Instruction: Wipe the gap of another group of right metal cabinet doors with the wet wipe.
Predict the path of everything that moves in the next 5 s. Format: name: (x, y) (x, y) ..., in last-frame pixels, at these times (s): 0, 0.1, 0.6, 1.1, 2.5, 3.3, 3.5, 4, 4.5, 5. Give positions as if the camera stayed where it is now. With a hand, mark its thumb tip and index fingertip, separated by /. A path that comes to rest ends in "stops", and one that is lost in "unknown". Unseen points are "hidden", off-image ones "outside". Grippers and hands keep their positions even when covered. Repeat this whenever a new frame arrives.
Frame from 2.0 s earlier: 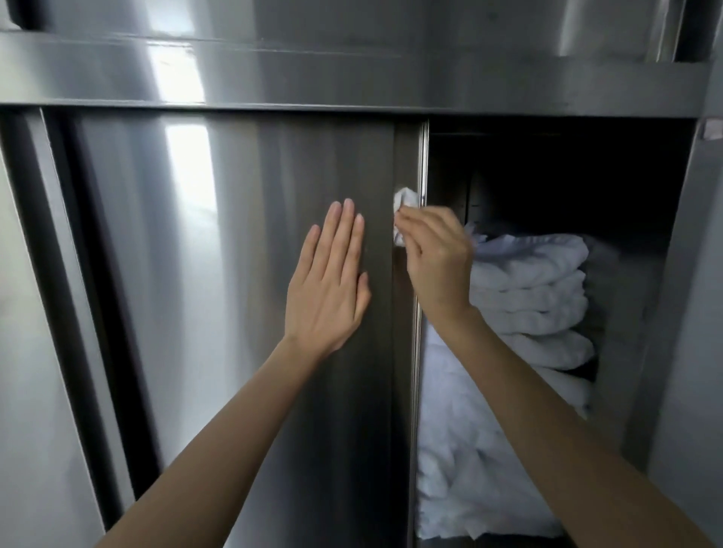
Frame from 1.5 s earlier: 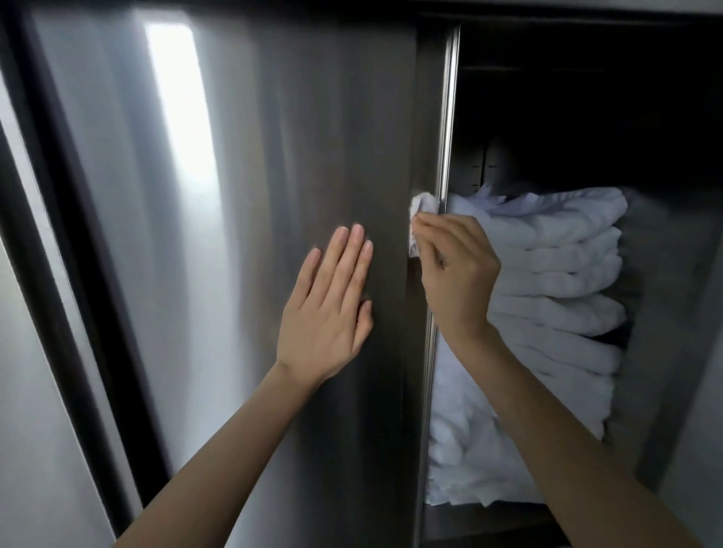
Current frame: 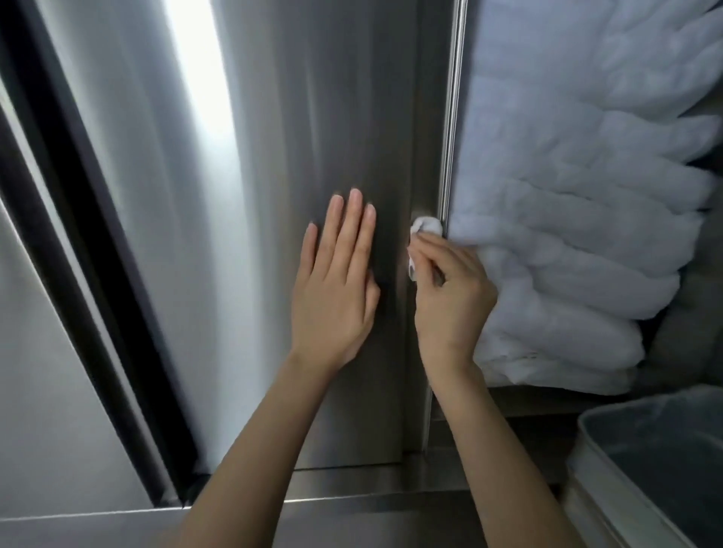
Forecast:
white wet wipe: (425, 240) (420, 295) (421, 298) (420, 292) (404, 292) (397, 365) (396, 421) (397, 457) (397, 450) (417, 442)
left hand: (364, 266)/(363, 202) (362, 267)/(361, 202) (362, 266)/(362, 202) (362, 289)/(362, 223) (358, 305)/(355, 231) (359, 343)/(353, 284) (363, 352)/(352, 292) (355, 396)/(362, 343) (352, 396)/(362, 343) (356, 413)/(363, 347)
right hand: (415, 250)/(417, 236) (411, 310)/(413, 295) (411, 331)/(413, 301) (415, 318)/(414, 294) (396, 308)/(406, 285) (393, 384)/(402, 365) (394, 440)/(400, 422) (395, 472)/(397, 458) (399, 448)/(397, 437) (412, 457)/(414, 450)

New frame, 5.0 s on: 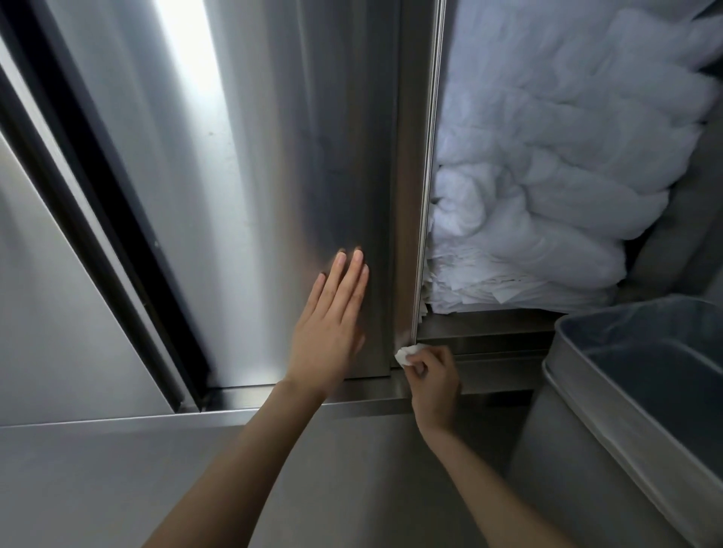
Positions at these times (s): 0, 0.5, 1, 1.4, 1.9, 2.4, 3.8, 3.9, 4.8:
white wet wipe: (409, 356) (412, 309) (408, 284) (411, 206) (423, 161) (430, 98) outside outside outside
left hand: (353, 328)/(359, 267) (347, 320)/(359, 265) (347, 323)/(357, 265) (353, 251)/(347, 180) (346, 261)/(346, 181) (343, 265)/(346, 185) outside outside outside
right hand: (404, 369)/(407, 362) (406, 318)/(413, 313) (409, 294)/(411, 282) (421, 223)/(419, 214) (436, 176)/(433, 178) (453, 99)/(455, 114) outside outside outside

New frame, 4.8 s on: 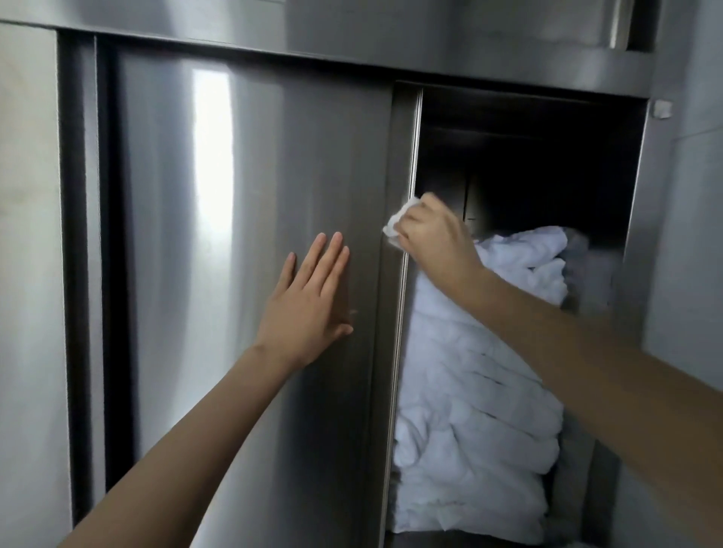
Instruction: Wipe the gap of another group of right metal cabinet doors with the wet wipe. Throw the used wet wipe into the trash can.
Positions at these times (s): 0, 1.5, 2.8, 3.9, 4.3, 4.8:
white wet wipe: (399, 224) (499, 435) (597, 453) outside outside outside
stainless steel sliding cabinet door: (260, 350) (269, 347) (389, 376) outside stops
left hand: (355, 320)/(342, 242) (368, 400)/(386, 337) (503, 390)/(526, 340) (583, 164)/(553, 177) outside outside/(630, 8)
right hand: (403, 221)/(408, 250) (502, 436)/(503, 433) (606, 465)/(603, 454) outside outside outside

